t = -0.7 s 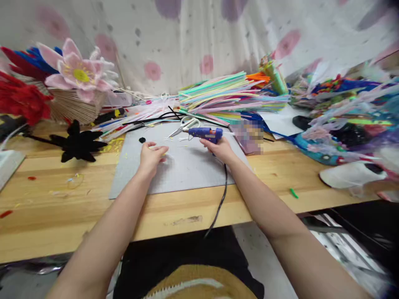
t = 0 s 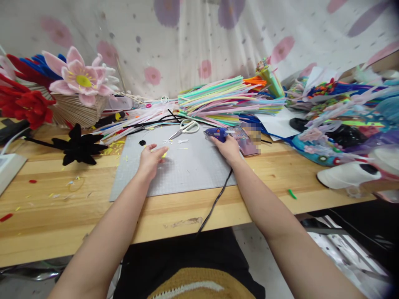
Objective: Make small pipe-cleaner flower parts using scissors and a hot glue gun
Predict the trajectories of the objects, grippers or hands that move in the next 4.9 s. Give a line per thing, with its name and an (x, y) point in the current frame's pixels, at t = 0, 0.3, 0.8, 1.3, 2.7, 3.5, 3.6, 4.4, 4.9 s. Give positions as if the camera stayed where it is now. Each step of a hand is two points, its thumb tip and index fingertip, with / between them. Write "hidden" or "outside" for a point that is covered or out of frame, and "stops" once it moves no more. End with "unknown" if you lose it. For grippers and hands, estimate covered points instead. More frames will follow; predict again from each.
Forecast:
left hand: (168, 148)/(156, 145) (169, 147)/(156, 145) (167, 148)/(153, 144) (169, 150)/(154, 143) (178, 141)/(172, 130) (152, 129)/(142, 123) (139, 125)/(130, 121) (135, 140)/(136, 138) (184, 150)/(181, 139)
right hand: (211, 137)/(217, 137) (213, 143)/(226, 135) (218, 146)/(229, 142) (216, 149)/(226, 147) (221, 150)/(231, 146) (181, 142)/(186, 138) (181, 141)/(186, 139) (188, 140)/(189, 138) (185, 142)/(188, 139)

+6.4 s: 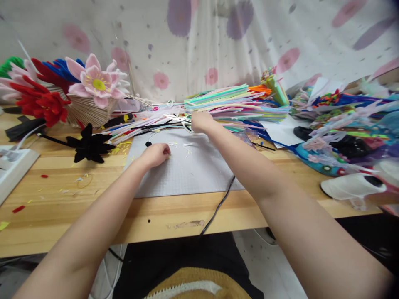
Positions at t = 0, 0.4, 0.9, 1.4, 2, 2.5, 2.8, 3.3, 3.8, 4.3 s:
white-handled scissors: (184, 121) (188, 126) (189, 143) (187, 151) (185, 155) stops
small yellow strip: (169, 156) (169, 157) (163, 155) (156, 153) (160, 152) (160, 153) (161, 153) stops
left hand: (168, 156)/(169, 155) (167, 158)/(170, 156) (167, 146)/(163, 145) (157, 146)/(153, 145) (161, 147)/(159, 146) (162, 147)/(160, 147) (163, 148)/(161, 147) (163, 148)/(161, 148) (165, 149)/(162, 148) (167, 150)/(164, 148)
right hand: (189, 125)/(189, 123) (185, 136)/(193, 136) (186, 150)/(189, 145) (189, 159)/(195, 152) (186, 163)/(192, 154) stops

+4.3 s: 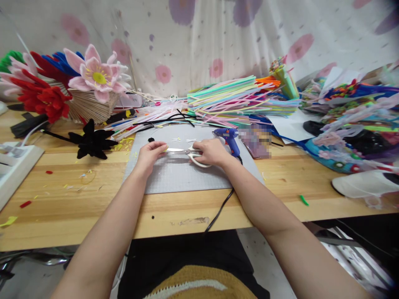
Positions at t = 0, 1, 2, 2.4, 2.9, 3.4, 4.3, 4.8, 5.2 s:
white-handled scissors: (188, 152) (185, 152) (193, 136) (189, 129) stops
small yellow strip: (166, 150) (164, 151) (152, 145) hidden hidden hidden hidden hidden hidden
left hand: (169, 146)/(166, 144) (167, 145)/(165, 143) (153, 137)/(150, 136) (159, 146)/(156, 142) (157, 151)/(160, 138) (161, 148)/(160, 137) (186, 153)/(183, 139) (181, 149)/(183, 139) (179, 144)/(179, 135)
right hand: (190, 159)/(196, 151) (192, 156)/(192, 151) (193, 142)/(198, 139) (197, 132)/(194, 129) (194, 125)/(190, 123) (197, 147)/(194, 144) (194, 150)/(188, 146) (197, 145)/(192, 139) (202, 138)/(198, 133)

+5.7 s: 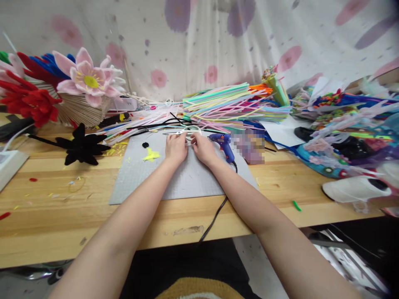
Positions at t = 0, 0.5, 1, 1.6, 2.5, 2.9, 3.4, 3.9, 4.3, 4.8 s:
blue hot glue gun: (224, 141) (224, 141) (224, 141) (224, 141) (223, 142) (212, 143) (193, 155) stops
short white stem piece: hidden hidden (192, 142) (176, 153) (168, 162) stops
left hand: (186, 145)/(189, 136) (186, 144)/(188, 135) (188, 146)/(185, 133) (175, 157)/(174, 155) (166, 159)/(166, 160) stops
right hand: (194, 145)/(189, 139) (204, 135)/(203, 127) (193, 142)/(195, 134) (182, 155)/(177, 148) (218, 151)/(225, 150) (207, 149)/(209, 153) (188, 162)/(187, 157) stops

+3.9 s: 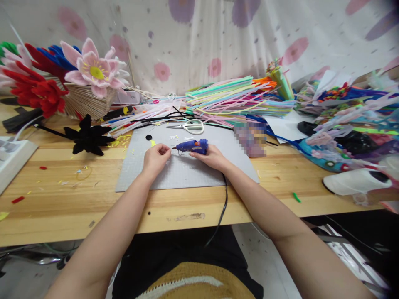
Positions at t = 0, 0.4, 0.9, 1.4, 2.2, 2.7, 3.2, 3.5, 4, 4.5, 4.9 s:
blue hot glue gun: (195, 146) (195, 146) (197, 145) (219, 132) (227, 133) stops
small yellow strip: hidden hidden hidden hidden hidden (157, 146) (157, 146) (156, 145) (164, 139) (176, 152) (176, 151)
left hand: (170, 151)/(170, 152) (170, 151)/(170, 152) (171, 151)/(171, 152) (169, 149)/(168, 150) (147, 137)/(145, 137) (145, 137)/(144, 137) (147, 137)/(145, 137) (147, 137)/(146, 138) (150, 138)/(149, 138) (171, 152)/(171, 152) (171, 153)/(172, 153)
right hand: (190, 154)/(189, 149) (190, 154)/(189, 148) (191, 152)/(190, 148) (211, 137)/(213, 140) (215, 151)/(221, 150) (162, 148)/(157, 142) (166, 144)/(164, 136) (163, 147)/(158, 141) (167, 140)/(169, 132) (178, 152)/(181, 144) (178, 151)/(181, 144)

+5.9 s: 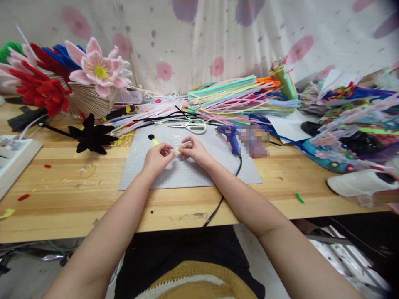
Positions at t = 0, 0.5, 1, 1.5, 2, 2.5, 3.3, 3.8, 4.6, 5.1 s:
small yellow strip: (177, 150) (178, 153) (178, 154) (172, 144) (172, 143) (174, 144) stops
left hand: (173, 153)/(173, 150) (172, 146)/(170, 142) (179, 154)/(175, 147) (170, 144)/(164, 141) (170, 144)/(165, 142) (172, 144)/(167, 142) (175, 147)/(169, 141) (175, 147)/(169, 141) (175, 146)/(167, 141) (174, 145)/(162, 140)
right hand: (179, 150)/(183, 143) (180, 153)/(181, 145) (180, 155)/(179, 148) (174, 148)/(179, 141) (171, 150)/(177, 143) (173, 146)/(180, 139) (176, 147)/(184, 141) (175, 148)/(182, 142) stops

